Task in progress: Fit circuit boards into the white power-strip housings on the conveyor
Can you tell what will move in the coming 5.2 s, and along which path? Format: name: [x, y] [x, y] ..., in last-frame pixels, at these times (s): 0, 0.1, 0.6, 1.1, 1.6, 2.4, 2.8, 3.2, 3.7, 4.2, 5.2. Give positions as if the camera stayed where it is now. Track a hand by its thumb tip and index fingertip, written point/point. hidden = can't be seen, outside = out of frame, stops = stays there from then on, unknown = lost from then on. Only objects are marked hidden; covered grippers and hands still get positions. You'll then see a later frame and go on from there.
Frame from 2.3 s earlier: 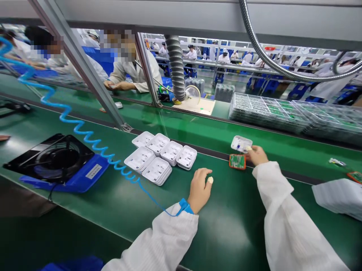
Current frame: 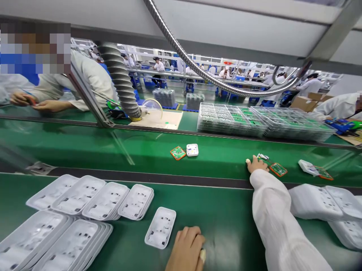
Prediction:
white power-strip housing: [161, 227] [161, 227] [161, 227] [161, 227] [161, 227] [161, 227] [161, 227] [161, 227] [161, 227] [161, 223] [179, 234]
orange-edged green circuit board: [278, 169] [278, 169] [229, 170] outside outside outside outside outside outside outside outside
left hand: [197, 252]/[205, 247] [195, 251]/[204, 245] [197, 253]/[206, 246] [191, 261]/[199, 248] outside outside [210, 270]/[210, 262] outside outside [154, 235]/[158, 229] [165, 239]/[172, 221]
right hand: [248, 160]/[253, 158] [247, 158]/[252, 157] [237, 174]/[241, 177] [232, 232]/[233, 225] [233, 229]/[228, 220] [225, 241]/[221, 237] [224, 257]/[219, 254] [220, 265]/[214, 266] outside [207, 247]/[216, 247] [195, 269]/[186, 269]

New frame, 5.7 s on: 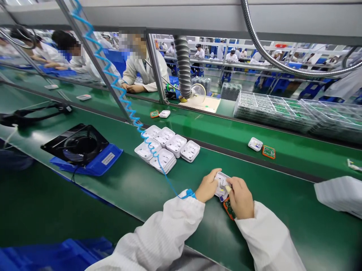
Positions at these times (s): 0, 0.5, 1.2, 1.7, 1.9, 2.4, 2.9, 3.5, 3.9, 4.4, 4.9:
white power-strip housing: [222, 185] [224, 190] [221, 187] [224, 188] [224, 189] [222, 188] [220, 186] [226, 188] [229, 179] [238, 122] [238, 122]
orange-edged green circuit board: [230, 208] [234, 208] [239, 197] [242, 190] [241, 191] [237, 188] [232, 181] [239, 192] [243, 199] [225, 123] [225, 123]
orange-edged green circuit board: hidden hidden [325, 170] [325, 170] [325, 170] [325, 170] [325, 170] [325, 170] [325, 170] [325, 170] [261, 140]
left hand: [214, 182]/[220, 169] [222, 188]/[226, 176] [218, 180]/[221, 178] [219, 180]/[222, 179] [219, 180]/[223, 180] [219, 181]/[223, 180] [216, 178]/[221, 176] [223, 182]/[231, 180] [223, 176]/[227, 176] [218, 172]/[220, 169] [219, 175]/[224, 174]
right hand: [232, 188]/[226, 182] [233, 186]/[227, 183] [225, 188]/[224, 184] [226, 188]/[224, 190] [226, 187]/[224, 190] [226, 188]/[223, 190] [225, 190]/[224, 187] [227, 192]/[224, 179] [228, 192]/[226, 182] [256, 141]/[263, 137] [264, 150]/[271, 154]

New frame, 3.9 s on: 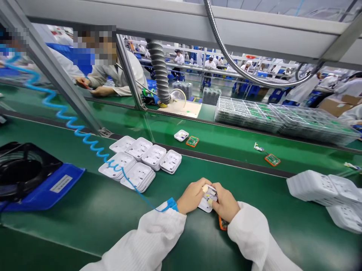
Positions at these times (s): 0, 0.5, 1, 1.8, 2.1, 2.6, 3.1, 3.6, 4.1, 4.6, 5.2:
white power-strip housing: [208, 198] [216, 132] stops
orange-edged green circuit board: [223, 222] [114, 131] stops
orange-edged green circuit board: [273, 160] [273, 160] [241, 150] [202, 217] [205, 221] [205, 217] [204, 215] [202, 222] [194, 219] [208, 224] [199, 229]
white power-strip housing: hidden hidden [171, 160] [171, 160] [171, 160] [171, 160] [171, 160] [171, 160] [173, 159] [200, 189] [204, 192]
left hand: [206, 187]/[211, 186] [201, 182]/[204, 178] [203, 186]/[208, 183] [200, 188]/[201, 189] [206, 194]/[204, 194] [206, 197]/[209, 192] [206, 198]/[208, 196] [204, 192]/[205, 192] [179, 167]/[179, 166] [195, 185]/[196, 182] [196, 187]/[202, 176]
right hand: [213, 202]/[210, 191] [237, 145]/[242, 141] [244, 153]/[250, 156] [219, 183]/[215, 183] [219, 191]/[217, 190] [216, 193]/[213, 193] [214, 193]/[212, 196] [212, 191]/[209, 189] [207, 186]/[213, 187] [220, 185]/[222, 186] [213, 193]/[209, 189]

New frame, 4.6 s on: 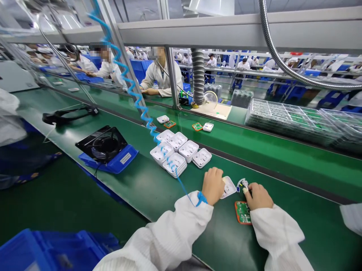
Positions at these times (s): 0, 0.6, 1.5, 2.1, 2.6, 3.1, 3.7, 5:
orange-edged green circuit board: [244, 212] [240, 211] [244, 215] [256, 198] [255, 196] [253, 193] [250, 189] [230, 131]
white power-strip housing: [227, 187] [232, 190] [234, 198] [233, 195] [232, 194] [231, 191] [231, 191] [237, 123]
left hand: [222, 182]/[224, 179] [223, 184]/[230, 174] [230, 190]/[234, 186] [228, 184]/[231, 185] [227, 184]/[231, 185] [224, 183]/[228, 181] [225, 182]/[230, 180] [225, 177]/[227, 172]
right hand: [247, 188]/[249, 190] [241, 193]/[237, 188] [239, 191]/[237, 188] [235, 194]/[232, 195] [234, 194]/[231, 195] [231, 195]/[231, 193] [233, 195]/[234, 196] [249, 150]/[253, 145]

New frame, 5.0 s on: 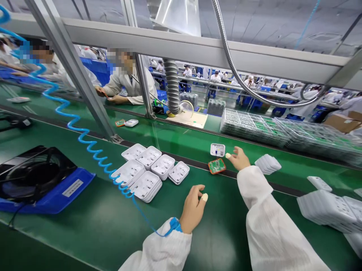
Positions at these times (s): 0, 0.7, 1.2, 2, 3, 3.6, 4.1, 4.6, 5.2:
stack of white housings: [270, 163] [255, 158] [215, 206] [191, 179] [219, 216] [131, 174] [128, 172] stops
stack of white housings: hidden hidden [244, 160] [234, 161] [220, 214] [130, 171] stops
thin stack of white housings: [320, 184] [320, 184] [320, 184] [320, 184] [320, 184] [320, 184] [320, 184] [244, 161] [204, 207]
left hand: [204, 192]/[205, 187] [210, 202]/[214, 196] [211, 208]/[216, 190] [188, 182]/[187, 171] [211, 214]/[221, 201] [142, 177]/[143, 174] [165, 179]/[166, 171] [217, 219]/[224, 213] [198, 200]/[202, 198]
right hand: [225, 160]/[228, 154] [253, 162]/[264, 154] [222, 202]/[215, 198] [231, 163]/[239, 158] [214, 210]/[204, 197] [210, 199]/[204, 195] [218, 187]/[216, 182] [241, 165]/[247, 161] [215, 194]/[210, 201]

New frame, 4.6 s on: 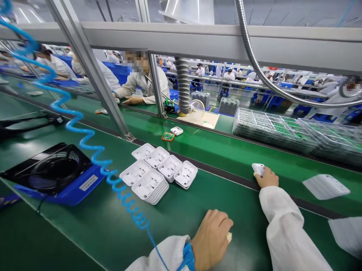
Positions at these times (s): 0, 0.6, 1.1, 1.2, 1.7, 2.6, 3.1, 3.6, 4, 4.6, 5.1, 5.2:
thin stack of white housings: [259, 169] [210, 227] [141, 153] [145, 150] [143, 151] stops
stack of white housings: [330, 186] [330, 186] [330, 186] [330, 186] [330, 186] [248, 188] [208, 204] [206, 183] stops
stack of white housings: hidden hidden hidden hidden hidden [255, 173] [255, 173] [255, 173] [255, 173] [232, 159] [215, 231] [209, 230]
left hand: [226, 236]/[234, 230] [205, 212]/[210, 210] [146, 154]/[148, 153] [150, 150]/[151, 151] [202, 203]/[207, 190] [218, 228]/[228, 204] [203, 214]/[198, 196] [182, 202]/[179, 192] [179, 194]/[177, 186] [195, 215]/[196, 200] [210, 233]/[216, 212] [205, 220]/[208, 203]
right hand: [256, 172]/[263, 168] [225, 207]/[218, 213] [227, 202]/[223, 200] [227, 202]/[223, 200] [253, 184]/[257, 178] [250, 199]/[251, 181] [209, 200]/[207, 188] [204, 167]/[203, 163] [192, 164]/[189, 166] [231, 164]/[238, 156] [213, 244]/[209, 211] [214, 229]/[210, 204]

